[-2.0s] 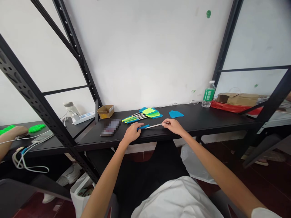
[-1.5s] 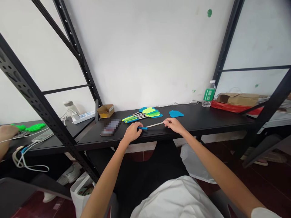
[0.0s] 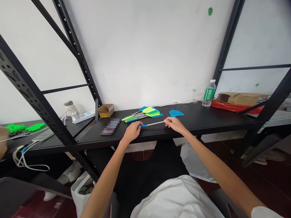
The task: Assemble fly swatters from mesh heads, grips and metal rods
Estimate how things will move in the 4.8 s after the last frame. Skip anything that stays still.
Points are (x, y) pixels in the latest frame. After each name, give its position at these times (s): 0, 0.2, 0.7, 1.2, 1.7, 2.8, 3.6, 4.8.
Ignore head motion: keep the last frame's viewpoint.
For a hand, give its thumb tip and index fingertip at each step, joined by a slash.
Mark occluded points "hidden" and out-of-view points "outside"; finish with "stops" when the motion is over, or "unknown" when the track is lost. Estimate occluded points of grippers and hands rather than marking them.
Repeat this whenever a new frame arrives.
left hand: (140, 126)/(143, 125) (140, 127)/(143, 126) (142, 128)/(144, 126) (142, 127)/(144, 126) (142, 126)/(143, 126) (143, 127)/(144, 125) (146, 128)/(148, 126) (143, 126)/(145, 125)

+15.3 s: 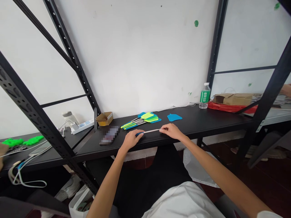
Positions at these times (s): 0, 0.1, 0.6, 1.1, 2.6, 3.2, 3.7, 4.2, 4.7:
blue mesh swatter head: (174, 117) (174, 117) (174, 117) (174, 117) (174, 117) (174, 117) (174, 117) (174, 118) (168, 124)
right hand: (161, 130)/(161, 132) (161, 130)/(161, 131) (161, 130)/(162, 132) (160, 131)/(161, 131) (159, 130)/(161, 132) (160, 128)/(162, 124) (160, 127)/(165, 122) (164, 124)/(169, 121) (165, 129)/(167, 127)

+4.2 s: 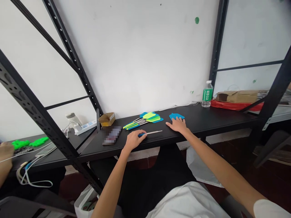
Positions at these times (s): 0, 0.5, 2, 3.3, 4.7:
blue mesh swatter head: (176, 117) (171, 123) (168, 124) stops
left hand: (146, 133)/(146, 134) (146, 133)/(146, 133) (145, 132)/(145, 133) (144, 132)/(144, 134) (145, 135)/(141, 139)
right hand: (166, 123)/(172, 119) (167, 128)/(169, 126) (166, 123)/(165, 123) (166, 124)/(165, 125) (165, 126)/(164, 126)

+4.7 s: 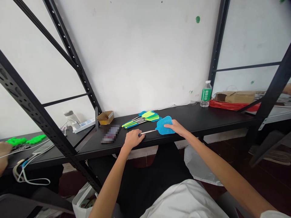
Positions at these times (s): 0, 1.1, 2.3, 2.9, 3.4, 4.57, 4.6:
right hand: (164, 125)/(163, 125) (166, 124)/(164, 124) (172, 121)/(166, 114) (172, 121)/(167, 113) (169, 120)/(166, 118) (170, 117)/(167, 121) (169, 117)/(168, 121)

